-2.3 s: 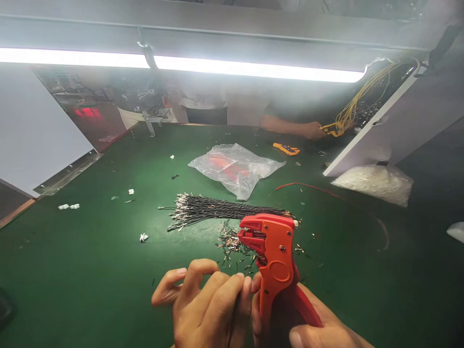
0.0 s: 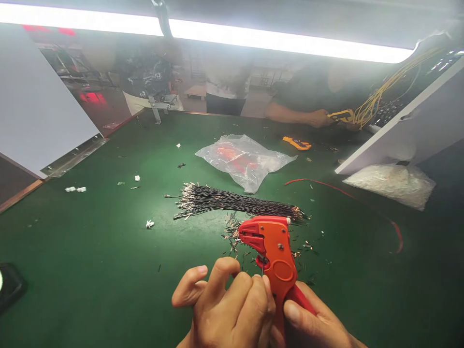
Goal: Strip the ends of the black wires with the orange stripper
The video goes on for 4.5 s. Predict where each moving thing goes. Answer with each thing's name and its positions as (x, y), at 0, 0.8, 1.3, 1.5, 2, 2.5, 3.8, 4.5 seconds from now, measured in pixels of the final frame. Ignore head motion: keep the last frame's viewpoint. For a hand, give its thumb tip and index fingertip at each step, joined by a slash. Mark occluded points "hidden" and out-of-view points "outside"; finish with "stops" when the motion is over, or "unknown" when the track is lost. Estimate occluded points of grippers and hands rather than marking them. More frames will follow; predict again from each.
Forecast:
orange and red wire stripper: (280, 264) (277, 262) (319, 241) (320, 252) (318, 254) (336, 238) (295, 260) (299, 270)
single black wire with metal terminal: (262, 273) (264, 273) (262, 286) (262, 292) (261, 305) (241, 297) (201, 227) (211, 228)
left hand: (249, 278)/(262, 294) (249, 277)/(262, 296) (254, 268)/(268, 285) (260, 279)/(274, 302) (268, 278)/(268, 301) (275, 280)/(271, 310) (223, 227)/(222, 231) (222, 224)/(222, 230)
right hand: (287, 306)/(270, 326) (287, 300)/(281, 321) (321, 281)/(281, 257) (328, 298)/(285, 272) (333, 301)/(287, 286) (345, 279)/(304, 261) (315, 316)/(269, 289) (320, 345)/(268, 302)

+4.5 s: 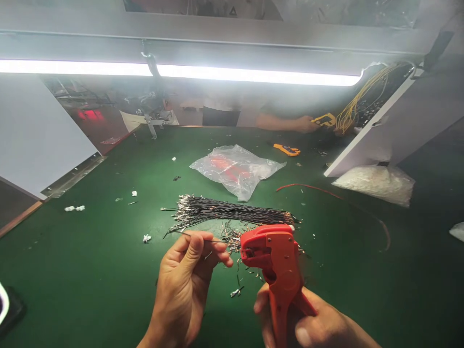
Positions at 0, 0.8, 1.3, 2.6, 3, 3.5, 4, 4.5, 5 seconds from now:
orange and red wire stripper: (285, 274) (285, 274) (284, 273) (280, 284) (278, 282) (281, 282) (284, 275) stops
single black wire with metal terminal: (199, 240) (203, 247) (191, 248) (185, 243) (178, 241) (177, 239) (157, 241) (175, 241) (179, 254)
left hand: (209, 236)/(211, 241) (224, 243)/(224, 249) (227, 245)/(225, 259) (223, 241)/(219, 269) (219, 243)/(211, 275) (223, 246)/(211, 281) (224, 248)/(225, 272) (223, 240)/(223, 267) (227, 239)/(225, 272)
right hand: (304, 344)/(258, 307) outside/(258, 307) (298, 333)/(266, 318) outside/(265, 331) (289, 345)/(272, 336) (295, 342)/(282, 332) (291, 323)/(276, 330) (297, 338)/(260, 334) (301, 336)/(257, 321)

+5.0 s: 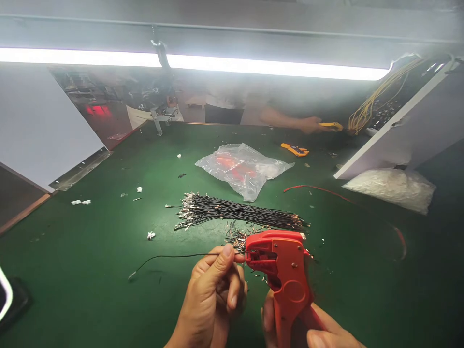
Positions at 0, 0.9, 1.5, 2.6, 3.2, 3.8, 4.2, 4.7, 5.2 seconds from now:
orange and red wire stripper: (292, 282) (288, 289) (287, 289) (286, 283) (285, 287) (289, 280) (293, 271) (281, 285) (293, 302)
single black wire with metal terminal: (185, 255) (197, 247) (201, 248) (195, 248) (194, 246) (192, 249) (153, 269) (233, 263) (221, 257)
left hand: (236, 242)/(233, 276) (233, 246)/(222, 283) (234, 249)/(220, 285) (233, 242)/(232, 284) (234, 246)/(227, 286) (236, 241)/(226, 295) (222, 261)/(230, 241) (221, 274)/(235, 269) (207, 269)/(216, 262)
right hand: outside/(265, 329) outside/(286, 346) outside outside/(280, 346) outside (293, 332)/outside (298, 313)/(285, 332) outside (306, 342)/(281, 292)

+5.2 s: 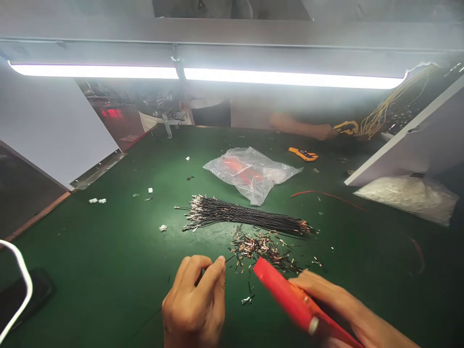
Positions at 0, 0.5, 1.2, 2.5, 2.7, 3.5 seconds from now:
orange and red wire stripper: (301, 309) (255, 340) (245, 338) stops
single black wire with metal terminal: (229, 259) (242, 281) (254, 297) (259, 291) (259, 290) hidden
left hand: (215, 270)/(225, 264) (239, 284)/(248, 289) (256, 300)/(263, 301) (247, 297)/(259, 325) (246, 298)/(259, 325) (215, 273)/(220, 261)
right hand: outside/(288, 299) (269, 315)/(261, 313) (281, 294)/(274, 303) (270, 282)/(261, 287) (270, 281)/(262, 287) (272, 336)/(265, 309)

